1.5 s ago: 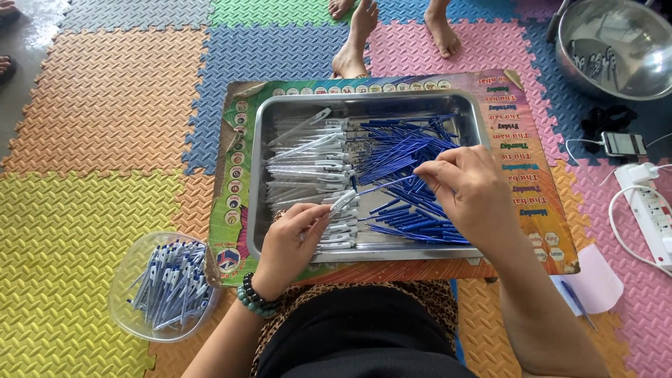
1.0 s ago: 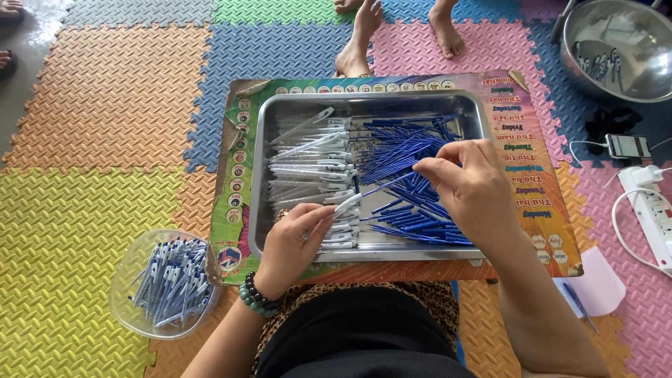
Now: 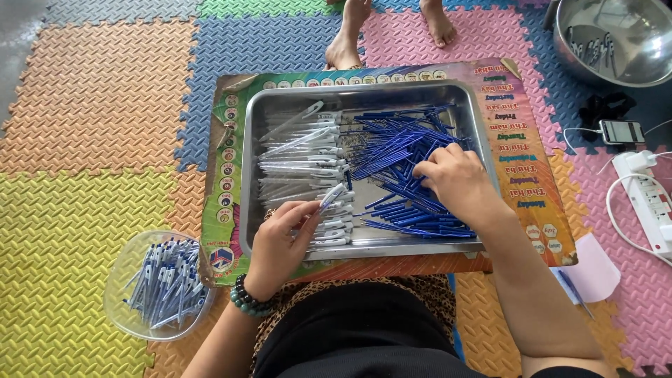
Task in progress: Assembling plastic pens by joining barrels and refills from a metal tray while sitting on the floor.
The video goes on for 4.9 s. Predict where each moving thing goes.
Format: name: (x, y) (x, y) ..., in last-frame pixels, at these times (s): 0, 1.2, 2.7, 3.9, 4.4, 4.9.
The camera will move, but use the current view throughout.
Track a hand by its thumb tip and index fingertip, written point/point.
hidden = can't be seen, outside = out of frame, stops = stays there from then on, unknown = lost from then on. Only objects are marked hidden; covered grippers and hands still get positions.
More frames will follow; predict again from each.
left hand: (316, 216)/(321, 201) (318, 215)/(321, 200) (319, 221)/(329, 208) stops
right hand: (423, 182)/(421, 173) (381, 193)/(387, 200) (365, 190)/(354, 183) (357, 191)/(359, 199) (354, 183)/(362, 209) (349, 187)/(358, 199)

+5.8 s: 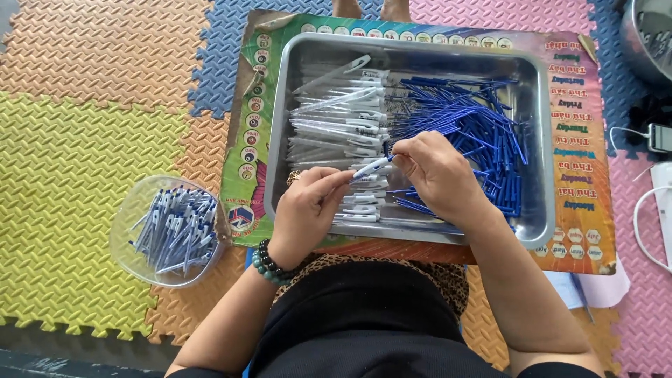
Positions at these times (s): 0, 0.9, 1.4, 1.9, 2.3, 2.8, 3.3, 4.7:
white and clear pen barrel: (366, 170) (369, 175) (368, 174) (263, 145) hidden hidden hidden hidden
white and clear pen barrel: hidden hidden hidden hidden hidden (356, 170) (357, 158) (376, 179)
left hand: (346, 188)/(355, 173) (349, 190)/(357, 177) (348, 191)/(357, 179) (249, 173)/(254, 153) (151, 210)/(133, 194) (326, 175)/(342, 162) (326, 177)/(340, 162) (353, 196)/(366, 182)
right hand: (398, 156)/(390, 154) (393, 151)/(395, 181) (394, 153)/(392, 182) (395, 157)/(392, 158) (387, 181)/(386, 163) (391, 190)/(387, 167) (413, 183)/(409, 175) (417, 167)/(404, 166)

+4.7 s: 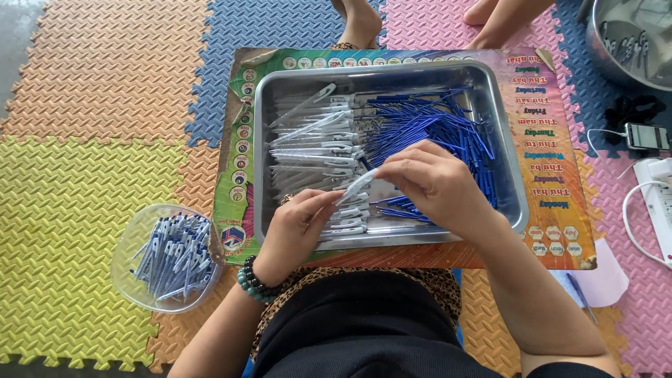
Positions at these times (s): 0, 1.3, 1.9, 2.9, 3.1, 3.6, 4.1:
right hand: (387, 175)/(375, 174) (404, 158)/(388, 161) (411, 180)/(414, 179) (413, 164)/(402, 158) (409, 166)/(399, 161) (406, 168)/(400, 157) (400, 175)/(398, 166)

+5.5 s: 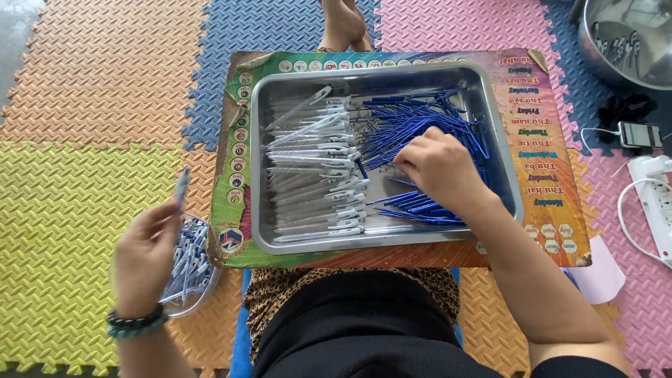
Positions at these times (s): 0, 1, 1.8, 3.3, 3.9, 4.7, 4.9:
white and clear pen barrel: hidden (338, 165) (349, 183) (345, 185) (341, 179) (348, 190) (349, 193)
left hand: (178, 221)/(176, 207) (311, 176)/(321, 167) (326, 200)/(338, 190) (325, 202)/(335, 192) (322, 202)/(330, 193) (326, 209)/(337, 198) (328, 208)/(338, 197)
right hand: (399, 163)/(399, 160) (399, 162)/(394, 154) (409, 174)/(410, 170) (420, 168)/(420, 165) (466, 135)/(473, 131) (393, 172)/(388, 166) (401, 169)/(395, 163)

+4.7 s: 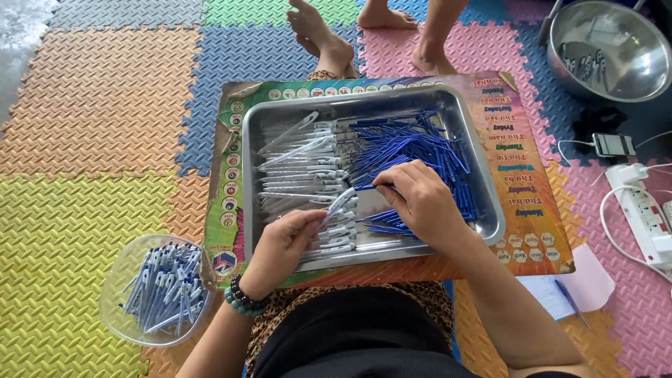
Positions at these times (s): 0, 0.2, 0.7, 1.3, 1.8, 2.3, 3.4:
blue pen plunger: (366, 188) (370, 185) (367, 192) (368, 199) (367, 202) hidden hidden
left hand: (317, 224)/(327, 213) (318, 223)/(328, 212) (318, 225)/(329, 213) (319, 227)/(330, 216) (319, 228)/(330, 219) (322, 229)/(333, 219) (156, 258)/(145, 242)
right hand: (379, 187)/(374, 181) (386, 184)/(381, 178) (378, 187)/(369, 182) (375, 199)/(363, 193) (374, 199)/(368, 197) (373, 200)/(367, 198) (531, 162)/(544, 150)

